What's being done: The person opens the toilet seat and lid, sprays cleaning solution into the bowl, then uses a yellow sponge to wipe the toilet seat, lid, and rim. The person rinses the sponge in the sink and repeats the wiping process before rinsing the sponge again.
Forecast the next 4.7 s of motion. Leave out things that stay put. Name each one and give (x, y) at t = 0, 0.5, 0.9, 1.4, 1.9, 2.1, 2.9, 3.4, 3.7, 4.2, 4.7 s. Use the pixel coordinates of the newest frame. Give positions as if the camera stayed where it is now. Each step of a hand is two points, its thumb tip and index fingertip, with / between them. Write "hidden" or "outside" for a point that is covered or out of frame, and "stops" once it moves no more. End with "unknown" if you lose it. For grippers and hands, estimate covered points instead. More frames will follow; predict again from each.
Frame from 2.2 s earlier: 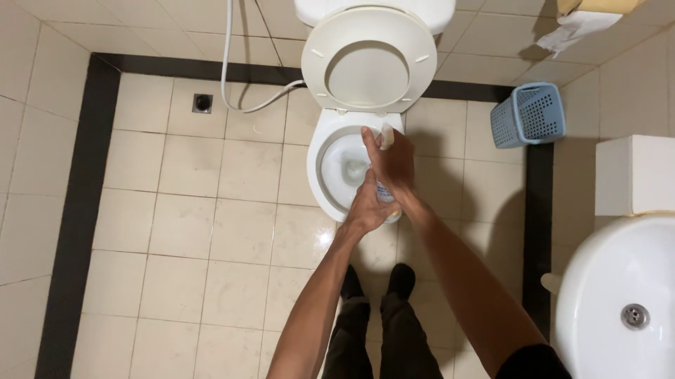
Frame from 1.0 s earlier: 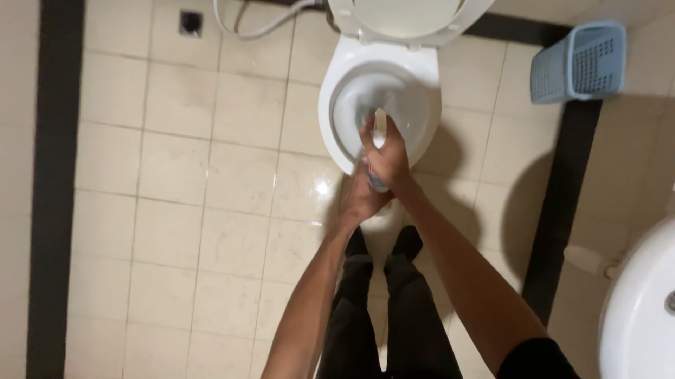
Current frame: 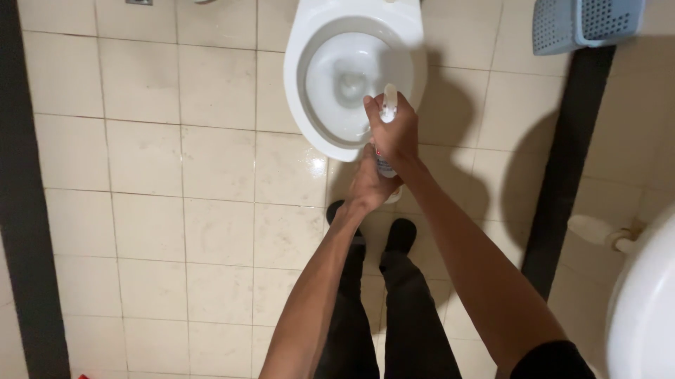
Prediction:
clear spray bottle with white trigger: (386, 156) (419, 169) (446, 179) (445, 191) (433, 225) (423, 243) (366, 277) (334, 287) (326, 289) (322, 278) (318, 268)
left hand: (410, 176)/(384, 146) (440, 189)/(410, 149) (466, 202)/(439, 158) (466, 215)/(437, 171) (456, 249)/(431, 208) (444, 265)/(424, 227) (387, 291)/(368, 255) (356, 299)/(329, 262) (349, 303)/(316, 261) (345, 294)/(313, 250) (348, 278)/(307, 237)
right hand: (367, 98)/(376, 108) (398, 113)/(409, 124) (437, 121)/(439, 135) (428, 142)/(437, 152) (420, 175)/(426, 191) (407, 198)/(416, 203) (341, 243)/(355, 242) (305, 250)/(320, 263) (293, 257)/(308, 255) (285, 245)/(304, 254) (276, 233)/(290, 238)

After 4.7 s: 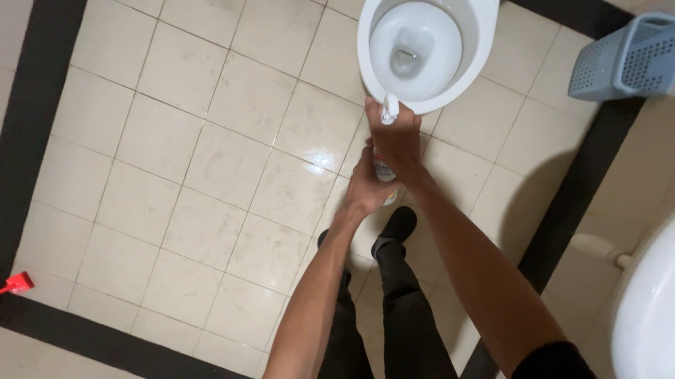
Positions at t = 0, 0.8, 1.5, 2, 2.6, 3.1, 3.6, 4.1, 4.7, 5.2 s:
clear spray bottle with white trigger: (385, 161) (419, 113) (457, 97) (482, 84) (573, 173) outside outside outside outside outside
left hand: (410, 181)/(373, 137) (446, 132)/(407, 97) (482, 120)/(445, 82) (508, 113)/(479, 58) (581, 231)/(548, 155) outside outside outside outside outside
right hand: (368, 100)/(374, 116) (400, 47)/(408, 75) (448, 23)/(452, 55) (471, 6)/(479, 20) (610, 116)/outside outside outside outside outside outside

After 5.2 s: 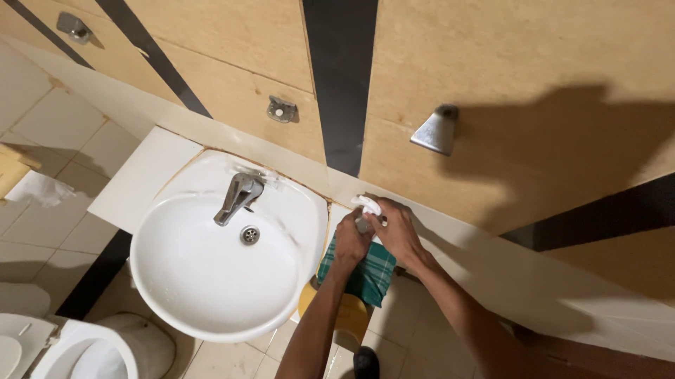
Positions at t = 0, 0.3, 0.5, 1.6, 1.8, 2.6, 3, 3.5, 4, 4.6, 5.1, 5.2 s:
clear spray bottle with white trigger: (366, 219) (368, 218) (370, 218) (375, 219) (375, 218) (370, 223) (370, 222) (371, 220) (366, 221) (355, 259) stops
left hand: (373, 225)/(362, 206) (376, 222)/(369, 203) (378, 223)/(370, 204) (378, 224)/(374, 206) (377, 226)/(374, 205) (377, 228)/(373, 206) (378, 228)/(374, 205) (379, 227)/(373, 205) (372, 225)/(370, 208) (347, 259)/(329, 238) (309, 317)/(301, 291) (296, 326)/(293, 297)
right hand: (367, 216)/(368, 196) (370, 213)/(371, 199) (372, 214)/(374, 202) (383, 216)/(375, 197) (382, 216)/(376, 197) (381, 222)/(378, 201) (380, 220)/(377, 198) (380, 218)/(376, 198) (372, 215)/(371, 199) (379, 255)/(381, 242) (337, 307)/(335, 284) (331, 315)/(330, 294)

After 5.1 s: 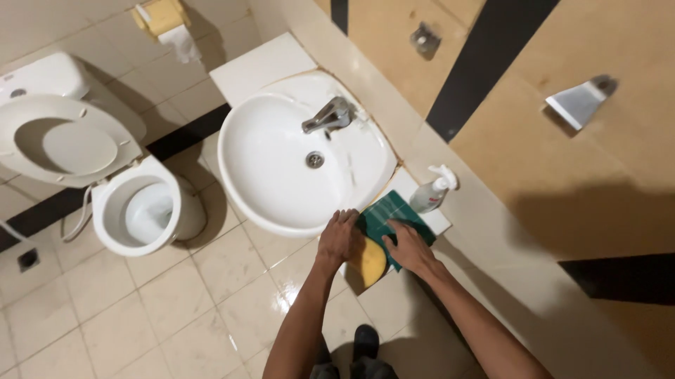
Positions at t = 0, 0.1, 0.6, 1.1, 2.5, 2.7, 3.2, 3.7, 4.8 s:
yellow sponge: (367, 259) (367, 259) (353, 239) (341, 250) (300, 186) (308, 191) (323, 188) (326, 189) (305, 162)
chrome faucet lever: (332, 113) (332, 113) (332, 113) (332, 113) (332, 113) (332, 113) (340, 125) (335, 123) (329, 103)
left hand: (354, 237)/(356, 213) (339, 240)/(347, 215) (331, 254)/(340, 215) (317, 281)/(315, 236) (286, 200)/(274, 183) (295, 184)/(289, 178) (303, 172)/(313, 177) (306, 172)/(316, 175) (292, 155)/(269, 141)
right hand: (385, 237)/(390, 219) (377, 241)/(381, 226) (347, 267)/(356, 230) (332, 283)/(345, 242) (321, 178)/(324, 156) (328, 160)/(327, 139) (329, 142)/(329, 130) (329, 135)/(329, 120) (311, 163)/(320, 151)

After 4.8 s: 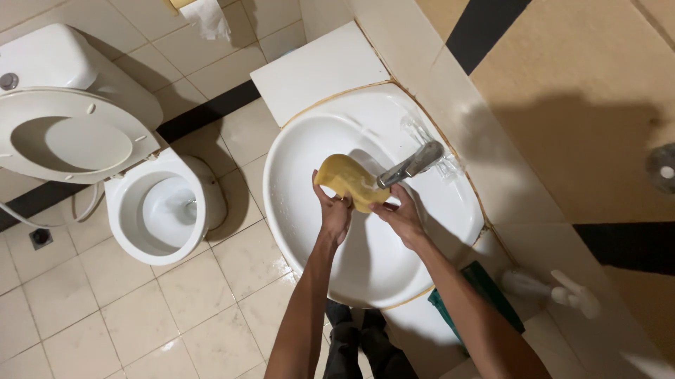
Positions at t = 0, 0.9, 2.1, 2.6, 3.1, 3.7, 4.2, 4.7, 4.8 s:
yellow sponge: (352, 182) (363, 184) (359, 182) (356, 198) (346, 217) (342, 241) (357, 234) (304, 243) (281, 246)
chrome faucet lever: (421, 160) (421, 160) (421, 160) (418, 162) (426, 173) stops
left hand: (348, 196)/(318, 173) (355, 200)/(335, 182) (373, 195)/(346, 183) (360, 208)/(334, 199) (336, 222)/(312, 219) (309, 232)/(323, 243) (357, 262)/(312, 219) (300, 274)/(278, 229) (280, 279)/(254, 235)
right hand: (372, 207)/(381, 187) (390, 184)/(387, 172) (404, 191)/(411, 161) (407, 204)/(407, 170) (387, 237)/(389, 207) (368, 263)/(361, 213) (379, 252)/(376, 207) (327, 270)/(322, 214) (304, 268)/(299, 216)

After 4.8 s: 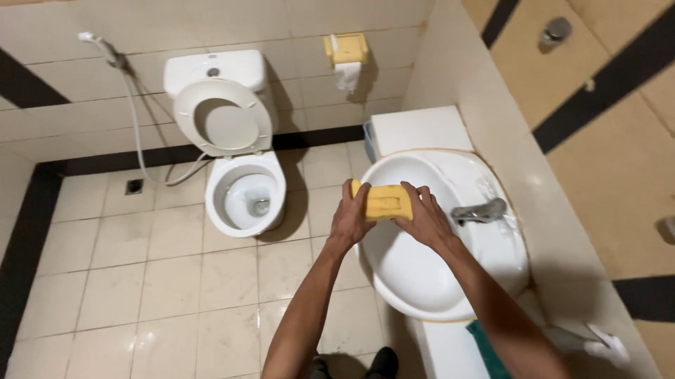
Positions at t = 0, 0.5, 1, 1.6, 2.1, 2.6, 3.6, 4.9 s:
yellow sponge: (384, 201) (251, 182) (193, 167) (208, 127) (201, 92) (195, 78) (235, 84) (187, 86)
left hand: (372, 226)/(368, 186) (246, 204)/(232, 168) (193, 191)/(172, 156) (206, 150)/(192, 121) (195, 110)/(185, 85) (183, 97)/(181, 73) (219, 90)/(220, 74) (187, 102)/(170, 79)
right hand: (395, 222)/(406, 183) (267, 199)/(269, 162) (212, 180)/(204, 144) (226, 136)/(216, 106) (220, 96)/(206, 73) (214, 87)/(197, 60) (250, 93)/(249, 80) (207, 89)/(190, 75)

